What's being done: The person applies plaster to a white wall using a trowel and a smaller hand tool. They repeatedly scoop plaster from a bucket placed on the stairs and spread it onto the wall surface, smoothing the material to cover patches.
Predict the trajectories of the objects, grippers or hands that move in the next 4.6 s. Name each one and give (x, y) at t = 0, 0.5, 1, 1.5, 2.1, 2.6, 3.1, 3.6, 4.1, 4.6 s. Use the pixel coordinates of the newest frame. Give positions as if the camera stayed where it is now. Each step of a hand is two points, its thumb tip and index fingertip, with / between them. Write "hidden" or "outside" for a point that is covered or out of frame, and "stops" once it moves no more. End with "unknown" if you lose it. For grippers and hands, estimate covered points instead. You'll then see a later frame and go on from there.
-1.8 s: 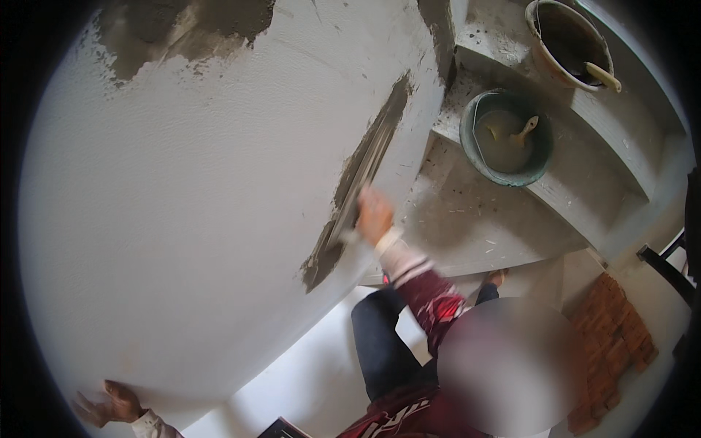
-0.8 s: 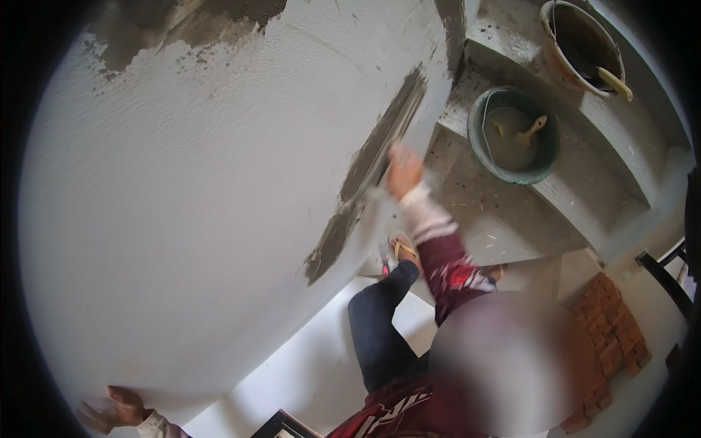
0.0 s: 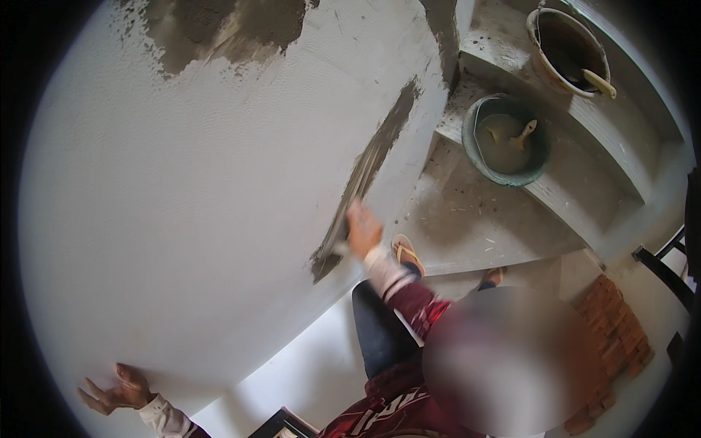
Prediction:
rectangular plastering trowel: (346, 206) (333, 240) (366, 174) (414, 119) (382, 151) (416, 78) (379, 131) (338, 226) (330, 238) (393, 148)
right hand: (350, 211)/(355, 200) (336, 244)/(338, 231) (365, 189)/(371, 175) (415, 119)/(419, 118) (382, 159)/(385, 156) (415, 78)/(415, 82) (382, 141)/(384, 128) (338, 240)/(342, 223) (334, 245)/(338, 228) (385, 168)/(392, 155)

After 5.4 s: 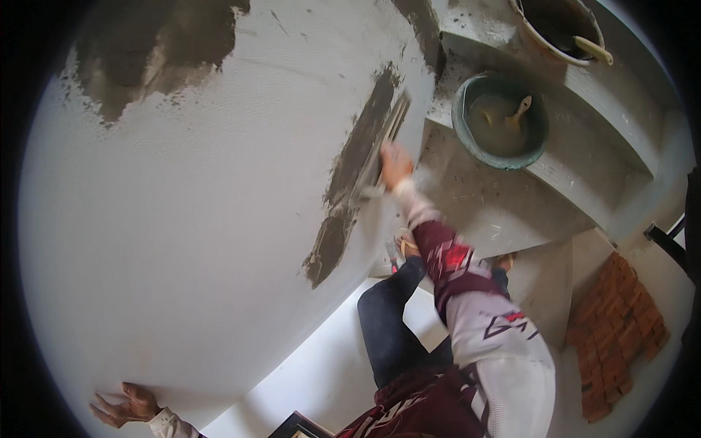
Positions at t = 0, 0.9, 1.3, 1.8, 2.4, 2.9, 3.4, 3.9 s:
rectangular plastering trowel: (381, 148) (366, 219) (375, 199) (385, 171) (395, 144) (395, 133) (394, 126) (388, 129)
right hand: (379, 155)/(384, 153) (366, 227)/(368, 217) (376, 206)/(378, 200) (385, 178)/(388, 172) (394, 148)/(399, 146) (396, 135)/(398, 137) (395, 125)/(397, 133) (390, 126)/(392, 127)

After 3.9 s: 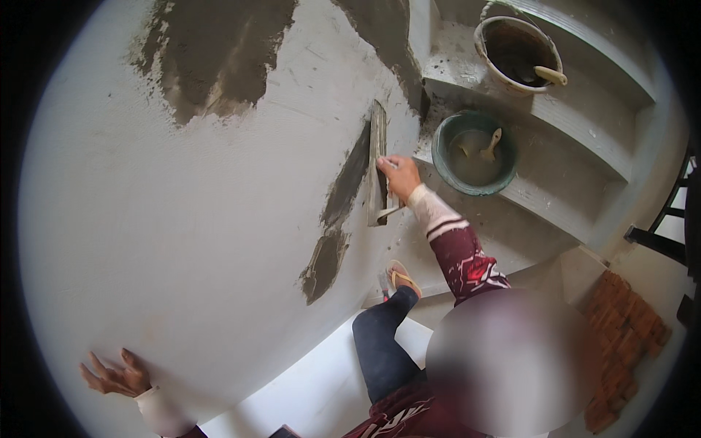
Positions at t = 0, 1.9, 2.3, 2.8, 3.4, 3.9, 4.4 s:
rectangular plastering trowel: (378, 162) (357, 302) (478, 262) (486, 167) (502, 162) (518, 166) (433, 252)
right hand: (378, 160)/(381, 161) (359, 311)/(363, 298) (489, 274)/(493, 263) (500, 166)/(499, 157) (510, 157)/(504, 142) (527, 161)/(524, 144) (437, 244)/(436, 230)

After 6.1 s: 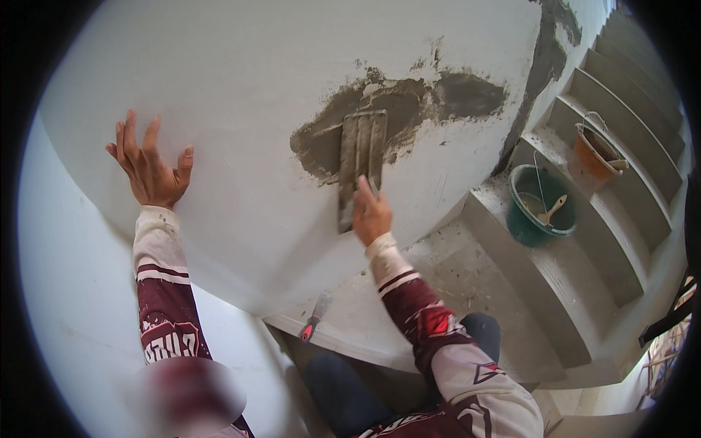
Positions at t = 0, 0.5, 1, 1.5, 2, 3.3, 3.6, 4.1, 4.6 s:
rectangular plastering trowel: (361, 170) (396, 128) (381, 102) (345, 90) (374, 69) (405, 131) (348, 145) (332, 138) (405, 110)
right hand: (365, 184)/(368, 167) (394, 147)/(396, 130) (373, 132)/(375, 112) (342, 128)/(344, 106) (372, 69)/(379, 53) (401, 146)/(405, 132) (346, 176)/(352, 156) (333, 171)/(340, 147) (400, 129)/(405, 113)

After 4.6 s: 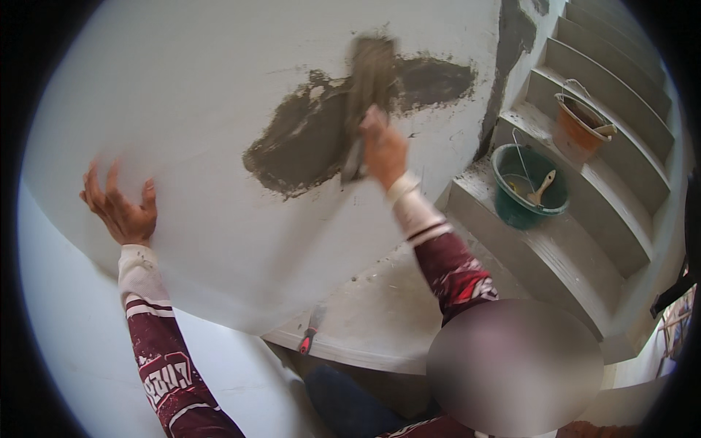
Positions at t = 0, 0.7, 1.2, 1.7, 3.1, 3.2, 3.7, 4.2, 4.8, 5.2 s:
rectangular plastering trowel: (368, 107) (435, 80) (445, 68) (434, 118) (450, 130) (442, 137) (391, 177) (423, 149) (442, 143) (464, 126)
right hand: (365, 128)/(369, 110) (438, 87)/(434, 83) (455, 64)/(447, 68) (438, 118)/(436, 118) (459, 120)/(450, 126) (451, 129)/(443, 135) (399, 176)/(396, 175) (431, 146)/(425, 145) (449, 134)/(443, 136) (471, 119)/(467, 120)

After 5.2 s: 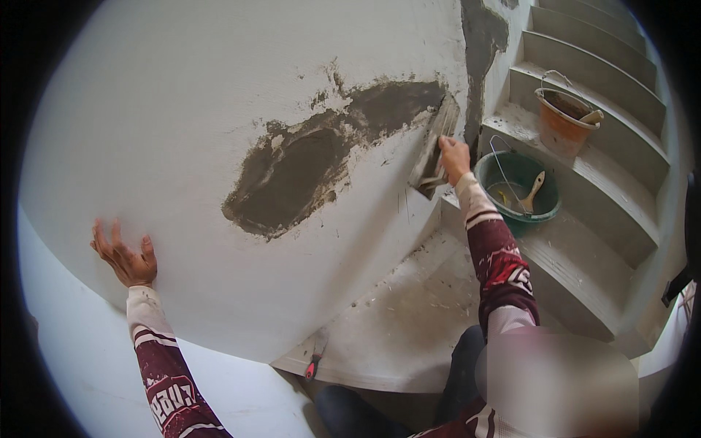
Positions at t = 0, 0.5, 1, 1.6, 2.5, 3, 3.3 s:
rectangular plastering trowel: (435, 146) (435, 139) (430, 136) (387, 123) (539, 172) (527, 194) (520, 198)
right hand: (441, 137)/(438, 139) (433, 140)/(435, 134) (428, 139)/(430, 131) (385, 148)/(381, 130) (557, 163)/(556, 158) (538, 175)/(539, 173) (531, 172)/(531, 174)

